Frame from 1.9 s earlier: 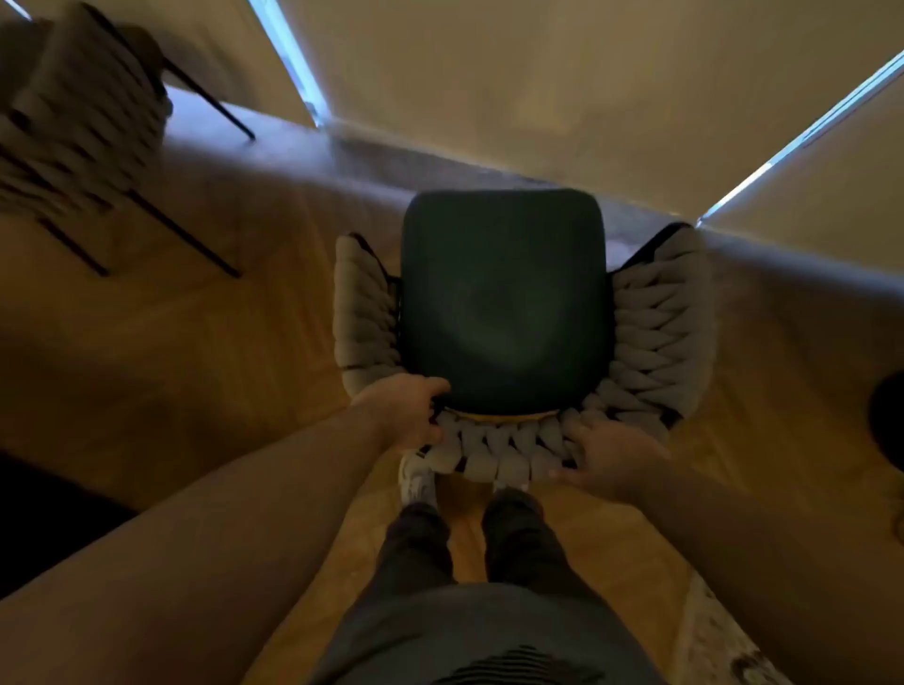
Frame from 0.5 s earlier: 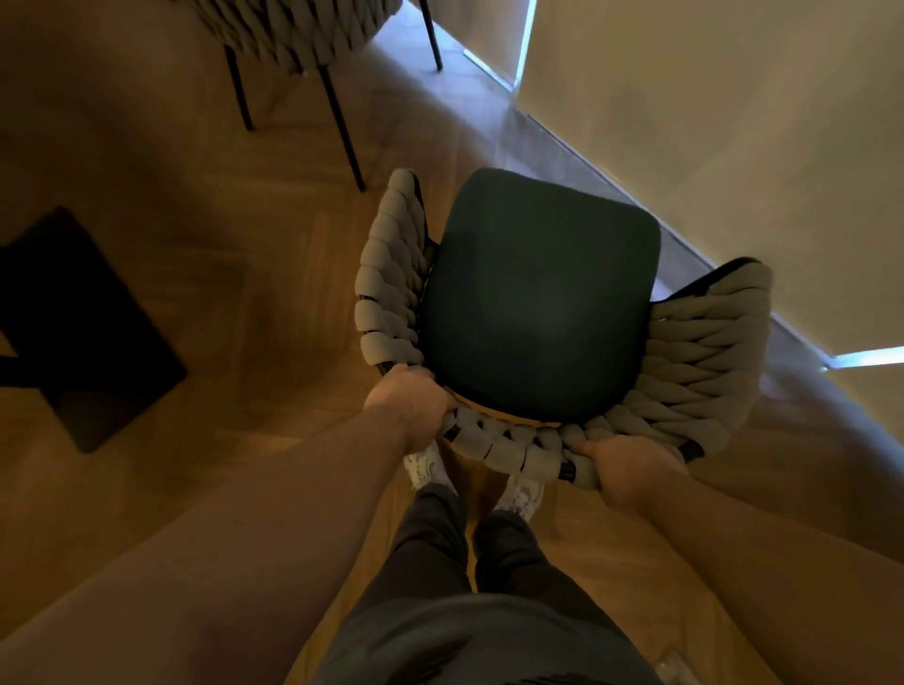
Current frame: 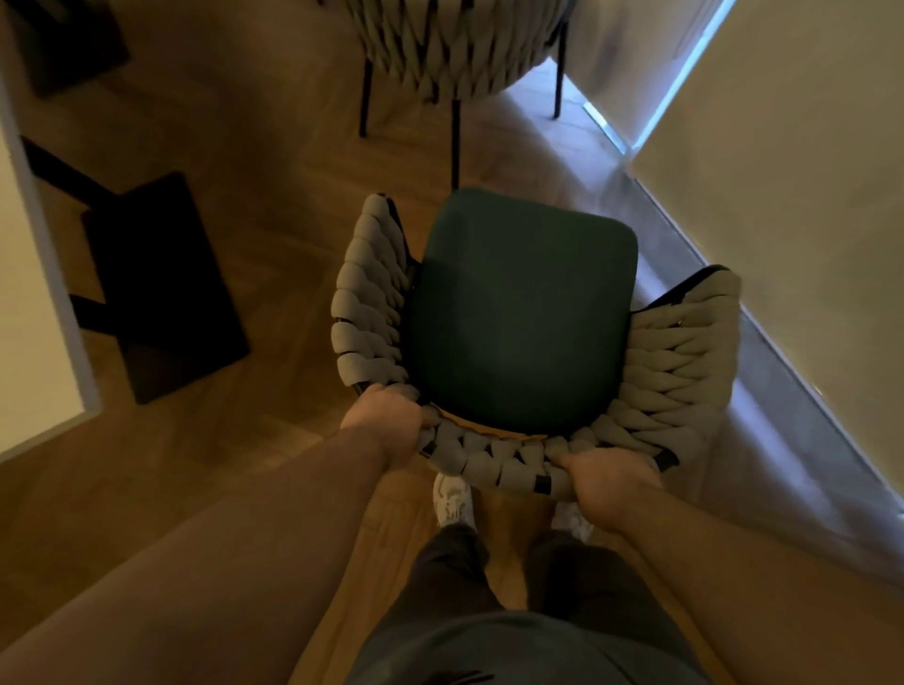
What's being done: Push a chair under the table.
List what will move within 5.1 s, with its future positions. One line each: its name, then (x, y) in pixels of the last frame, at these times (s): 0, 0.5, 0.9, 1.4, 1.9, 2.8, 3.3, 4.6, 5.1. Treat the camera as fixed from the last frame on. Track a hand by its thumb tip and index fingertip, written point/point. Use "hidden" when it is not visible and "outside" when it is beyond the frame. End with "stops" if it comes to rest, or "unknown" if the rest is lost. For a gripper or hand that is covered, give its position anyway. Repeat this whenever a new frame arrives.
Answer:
woven-back chair with green seat: (517, 333) (476, 268) (410, 237) (360, 181) (311, 144) (220, 130) (205, 139) (150, 137) (158, 177)
left hand: (410, 436)/(428, 421) (424, 423)/(432, 407) (418, 400)/(423, 387) (431, 342)/(424, 337) (435, 250)/(425, 258) (372, 196)/(366, 205) (366, 205)/(358, 214) (297, 109)/(270, 114) (283, 115)/(264, 120)
right hand: (578, 488)/(558, 460) (590, 372)/(553, 365) (554, 300)/(526, 306) (500, 204)/(483, 224) (440, 126)/(427, 155) (329, 99)/(334, 120) (339, 97)/(333, 122) (127, 79)/(114, 80) (127, 80)/(112, 83)

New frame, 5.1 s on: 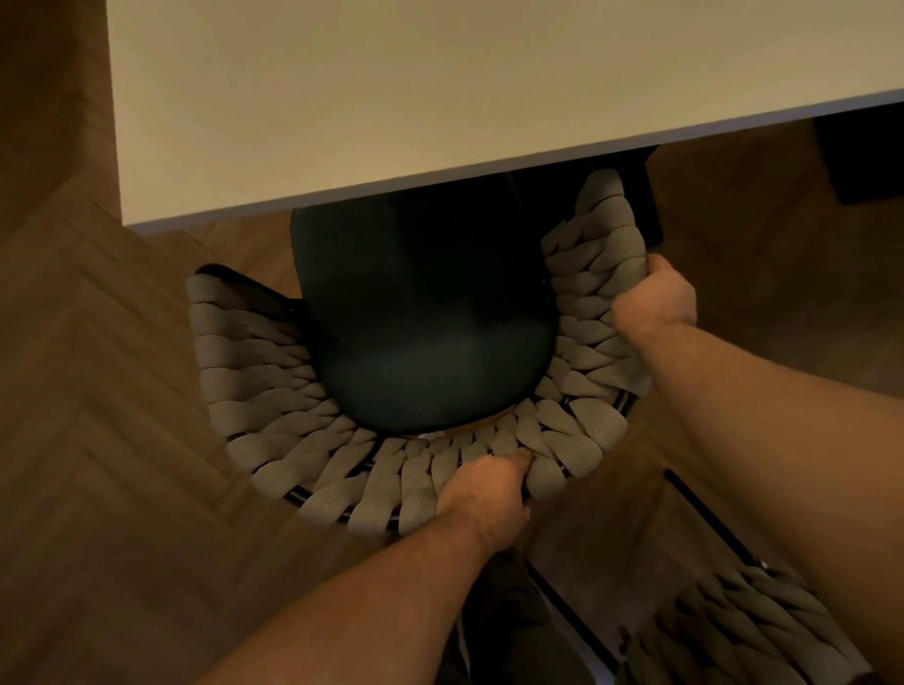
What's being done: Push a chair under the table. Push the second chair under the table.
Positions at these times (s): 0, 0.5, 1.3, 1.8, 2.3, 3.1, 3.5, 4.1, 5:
woven-back chair with green seat: (424, 332) (444, 334) (447, 290) (452, 292) (475, 291) (771, 471) stops
woven-back chair with gray seat: (734, 633) (734, 633) (734, 633) (734, 633) (734, 633) outside outside outside outside
left hand: (521, 495)/(533, 458) (398, 536)/(417, 494) (390, 447)/(413, 426) (390, 445)/(417, 416) (451, 416)/(444, 417) (659, 561)/(663, 565) outside (888, 663)/(856, 671) (850, 634)/(835, 637)
right hand: (631, 291)/(640, 266) (510, 511)/(516, 465) (553, 414)/(544, 407) (549, 413)/(542, 393) (570, 448)/(563, 407) outside outside outside outside

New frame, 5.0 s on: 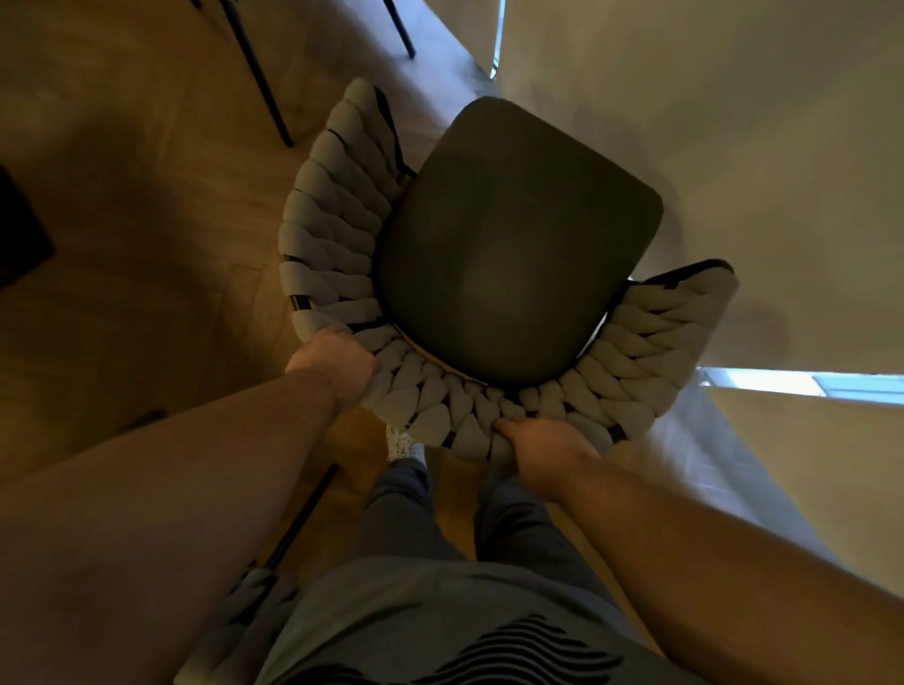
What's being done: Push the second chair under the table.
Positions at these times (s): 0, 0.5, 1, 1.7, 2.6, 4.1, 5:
woven-back chair with gray seat: (501, 271) (455, 205) (429, 119) (311, 172) (203, 235) outside outside
left hand: (350, 382)/(367, 368) (381, 373)/(385, 365) (404, 326)/(408, 315) (421, 328)/(426, 326) (402, 264)/(400, 259) (205, 320)/(200, 323) (187, 447)/(220, 494)
right hand: (520, 456)/(496, 417) (561, 369)/(525, 338) (575, 247)/(520, 242) (507, 159)/(467, 191) (307, 105)/(312, 153) (92, 189)/(108, 218) (225, 313)/(202, 353)

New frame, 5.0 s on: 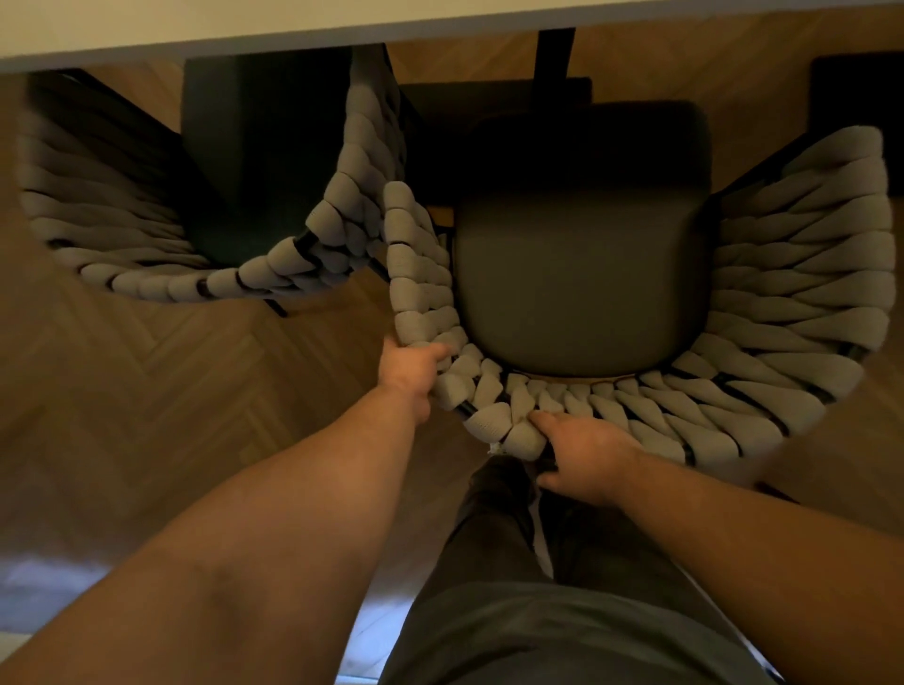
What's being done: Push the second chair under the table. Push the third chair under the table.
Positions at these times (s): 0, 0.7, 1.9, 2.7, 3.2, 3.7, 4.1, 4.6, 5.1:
woven-back chair with gray seat: (586, 271) (646, 220) (582, 188) (611, 129) (629, 137) (790, 106) stops
left hand: (452, 350)/(407, 332) (445, 283)/(430, 262) (466, 373)/(483, 303) (481, 280)/(511, 261) (463, 290)/(490, 278) (659, 218)/(667, 224) (883, 292)/(871, 295) outside outside
right hand: (538, 475)/(528, 407) (617, 434)/(583, 370) (626, 407)/(596, 365) (682, 311)/(654, 296) (689, 307)/(665, 294) (822, 397)/(817, 388) outside outside outside

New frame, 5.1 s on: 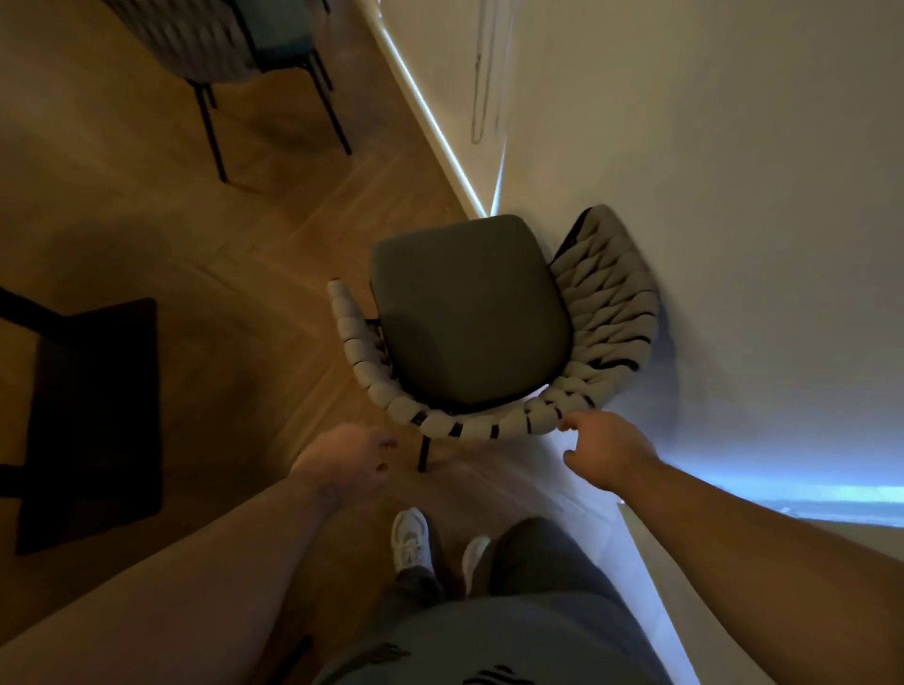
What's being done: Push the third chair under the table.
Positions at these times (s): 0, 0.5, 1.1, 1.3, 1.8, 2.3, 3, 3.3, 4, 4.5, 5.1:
woven-back chair with gray seat: (480, 325) (481, 325) (482, 322) (470, 318) (387, 327) (296, 353) (181, 432) (150, 434) (155, 435) (158, 442) (98, 447)
left hand: (394, 461)/(405, 433) (508, 434)/(505, 398) (488, 433)/(494, 421) (469, 427)/(475, 422) (385, 439)/(390, 430) (348, 441)/(352, 428) (273, 472)/(277, 459) (250, 450)/(253, 435) (286, 428)/(266, 424) (287, 384)/(248, 381) (228, 376)/(196, 374)
right hand: (567, 448)/(560, 420) (610, 402)/(591, 380) (610, 398)/(571, 386) (592, 394)/(556, 382) (502, 367)/(465, 364) (408, 321)/(381, 344) (267, 337)/(251, 369) (230, 325)/(225, 359) (242, 316)/(236, 340) (147, 302)/(137, 284) (44, 293)/(32, 290)

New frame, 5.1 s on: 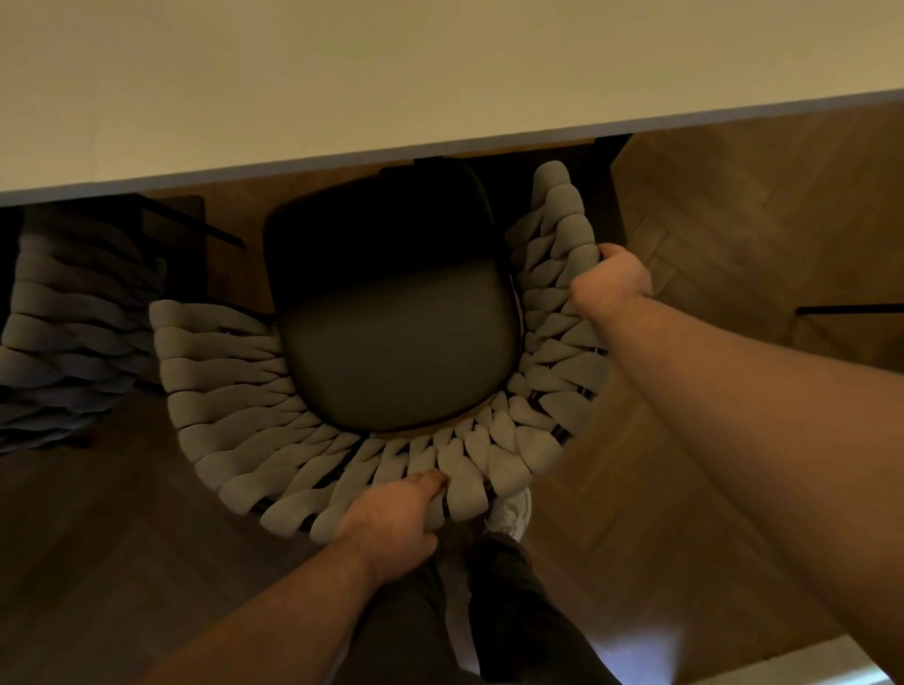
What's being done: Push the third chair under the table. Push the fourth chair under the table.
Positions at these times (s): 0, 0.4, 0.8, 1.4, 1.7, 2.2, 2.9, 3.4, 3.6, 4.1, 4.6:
woven-back chair with gray seat: (395, 328) (407, 323) (424, 332) (409, 305) (400, 274) (403, 271) (419, 264) (583, 214) (583, 214) (583, 214) hidden
left hand: (436, 525)/(452, 463) (454, 502)/(464, 452) (394, 525)/(402, 494) (348, 480)/(364, 461) (336, 423)/(351, 414) (340, 417)/(356, 404) (407, 376)/(416, 354) (690, 371)/(691, 353) (830, 415)/(824, 393) outside outside
right hand: (581, 280)/(590, 255) (600, 287)/(607, 263) (512, 412)/(521, 381) (528, 420)/(501, 401) (518, 373)/(490, 357) (517, 373)/(490, 353) (581, 386)/(580, 362) (897, 541)/(893, 524) outside outside outside

